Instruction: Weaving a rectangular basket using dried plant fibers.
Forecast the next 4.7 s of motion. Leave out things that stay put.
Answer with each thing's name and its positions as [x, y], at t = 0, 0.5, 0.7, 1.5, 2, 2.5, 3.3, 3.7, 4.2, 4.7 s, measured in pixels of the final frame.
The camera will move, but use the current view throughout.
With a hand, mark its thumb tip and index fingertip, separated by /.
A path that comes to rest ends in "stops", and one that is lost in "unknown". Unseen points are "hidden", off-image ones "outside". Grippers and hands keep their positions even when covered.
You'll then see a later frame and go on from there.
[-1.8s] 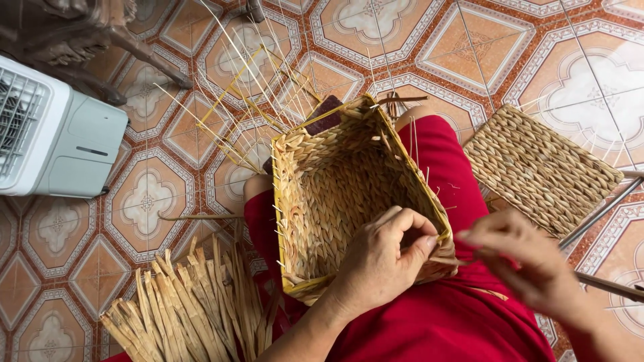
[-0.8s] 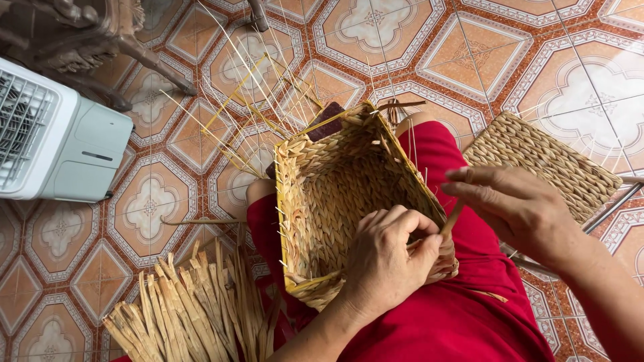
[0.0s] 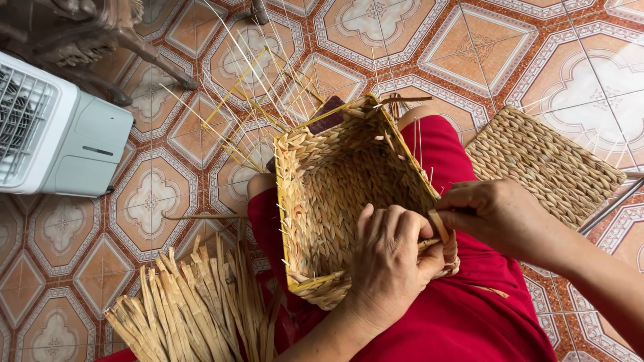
rectangular woven basket: [358, 197] [358, 198] [359, 197] [356, 199] [357, 197] [358, 201] [323, 224] [321, 209] [316, 210] [312, 204]
left hand: [442, 246]/[422, 230] [443, 249]/[425, 237] [440, 240]/[423, 233] [428, 239]/[421, 235] [429, 245]/[426, 234] [431, 243]/[435, 229] [299, 257]/[304, 253] [337, 277]/[331, 267] [337, 270]/[330, 265] [334, 274]/[329, 273]
right hand: [436, 222]/[432, 212] [432, 232]/[433, 227] [444, 239]/[437, 229] [463, 275]/[470, 271] [460, 265]/[450, 255] [458, 211]/[445, 202] [348, 226]/[344, 230] [392, 235]/[380, 230] [381, 249]/[355, 236] [359, 250]/[347, 239]

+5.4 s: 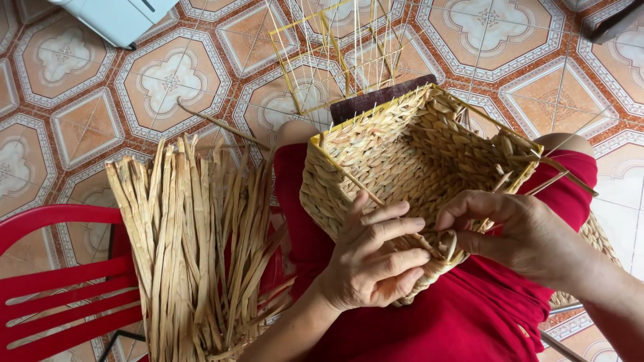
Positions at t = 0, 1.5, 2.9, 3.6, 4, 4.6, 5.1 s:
rectangular woven basket: [419, 181] [430, 176] [441, 177] [441, 175] [423, 178] [447, 170] [423, 165]
left hand: [425, 268]/[426, 256] [449, 268]/[432, 265] [436, 244]/[458, 251] [473, 281]/[456, 264] [422, 226]/[405, 234] [331, 169]/[334, 167] [341, 171]/[341, 161]
right hand: [450, 243]/[441, 229] [452, 259]/[440, 252] [441, 290]/[445, 280] [475, 245]/[480, 230] [464, 231]/[463, 191] [393, 206]/[398, 183] [351, 162]/[328, 153]

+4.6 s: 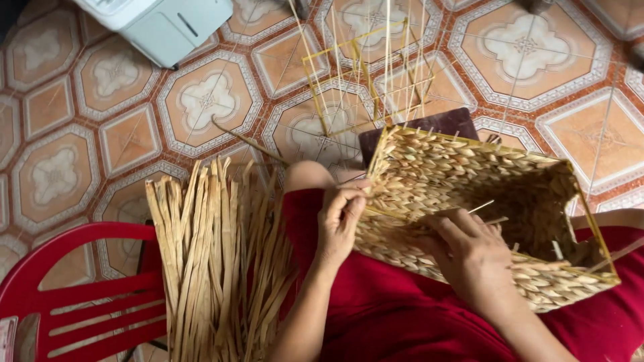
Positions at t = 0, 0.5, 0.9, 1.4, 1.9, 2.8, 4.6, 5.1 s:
rectangular woven basket: [481, 213] [469, 210] [463, 206] [463, 204] [467, 203] [469, 205] [424, 192] [467, 200]
left hand: [361, 199]/[364, 198] [372, 203]/[371, 192] [373, 204]/[368, 187] [371, 210]/[358, 196] [375, 201]/[363, 199] [361, 200]/[363, 189] [338, 174]/[335, 170] [522, 250]/[533, 219]
right hand: [422, 243]/[429, 221] [384, 197]/[362, 186] [374, 202]/[377, 196] [375, 196]/[376, 195] [383, 196]/[380, 199] [383, 221]/[381, 201] unknown

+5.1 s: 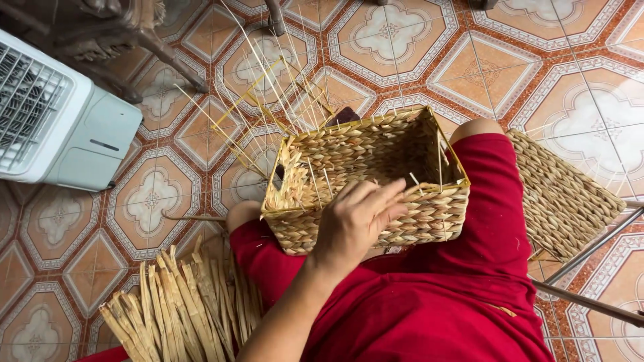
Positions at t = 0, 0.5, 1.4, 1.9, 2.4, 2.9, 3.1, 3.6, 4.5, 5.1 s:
rectangular woven basket: [364, 183] [364, 183] [366, 180] [358, 185] [354, 184] [352, 188] [354, 188] [354, 188] [358, 195] [356, 197]
black-handled scissors: hidden hidden [473, 209] [497, 204] [465, 194] [467, 200] [487, 189] [478, 199] [438, 190] [376, 207]
left hand: [405, 210]/[397, 180] [387, 162]/[395, 136] [407, 152]/[417, 156] [412, 194]/[397, 178] [427, 177]/[418, 176] [424, 171]/[424, 170] [410, 160]/[410, 159] [368, 192]/[367, 183] [300, 184]/[297, 173] [341, 182]/[336, 182]

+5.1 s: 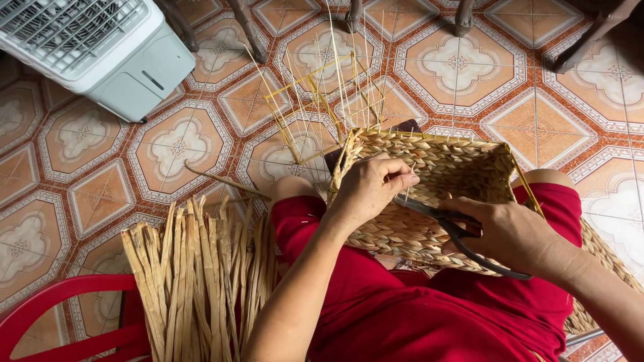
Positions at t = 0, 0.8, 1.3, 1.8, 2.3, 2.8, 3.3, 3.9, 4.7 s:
rectangular woven basket: [431, 199] [432, 198] [429, 199] [434, 198] [434, 199] [435, 193] [441, 196] [445, 193] [448, 188]
black-handled scissors: [439, 214] [407, 209] [408, 209] [408, 209] [406, 208] [415, 254] [400, 284] [383, 229] [382, 225]
left hand: [416, 180]/[407, 179] [332, 170]/[331, 158] [331, 180]/[331, 170] [331, 181]/[332, 172] [331, 182]/[331, 172] [348, 195]/[354, 184] [356, 198]/[359, 186] [363, 192]/[355, 184] [383, 186]/[369, 185]
right hand: [441, 247]/[439, 198] [411, 243]/[412, 195] [412, 241]/[410, 196] [413, 243]/[410, 196] [411, 239]/[410, 196] [420, 274]/[419, 227] [415, 296]/[406, 256] [401, 249]/[386, 208] [395, 234]/[378, 205]

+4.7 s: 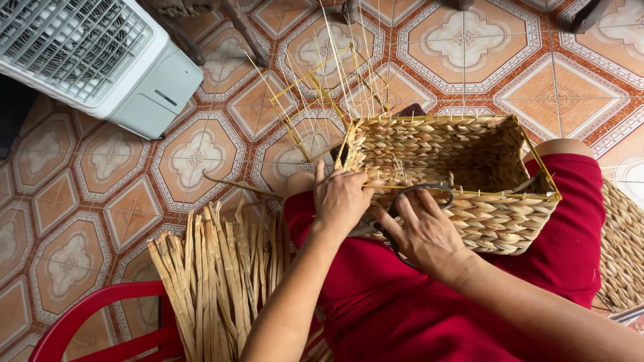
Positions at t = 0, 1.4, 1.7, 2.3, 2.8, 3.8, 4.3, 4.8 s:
rectangular woven basket: [445, 183] [431, 177] [435, 174] [450, 170] [451, 172] [455, 177] [455, 180] [454, 186]
black-handled scissors: [382, 225] [492, 258] [597, 248] [564, 254] [534, 246] [469, 200] [511, 223] [433, 205]
left hand: [381, 186]/[368, 187] [446, 201]/[442, 181] [446, 161]/[443, 158] [385, 129]/[390, 119] [414, 184]/[410, 176] [429, 175]/[421, 176] [368, 207]/[357, 200] [345, 181]/[336, 182]
right hand: [396, 233]/[376, 206] [505, 279]/[497, 231] [559, 274]/[595, 234] [546, 281]/[564, 248] [514, 274]/[544, 237] [488, 231]/[471, 188] [505, 253]/[517, 209] [452, 236]/[437, 189]

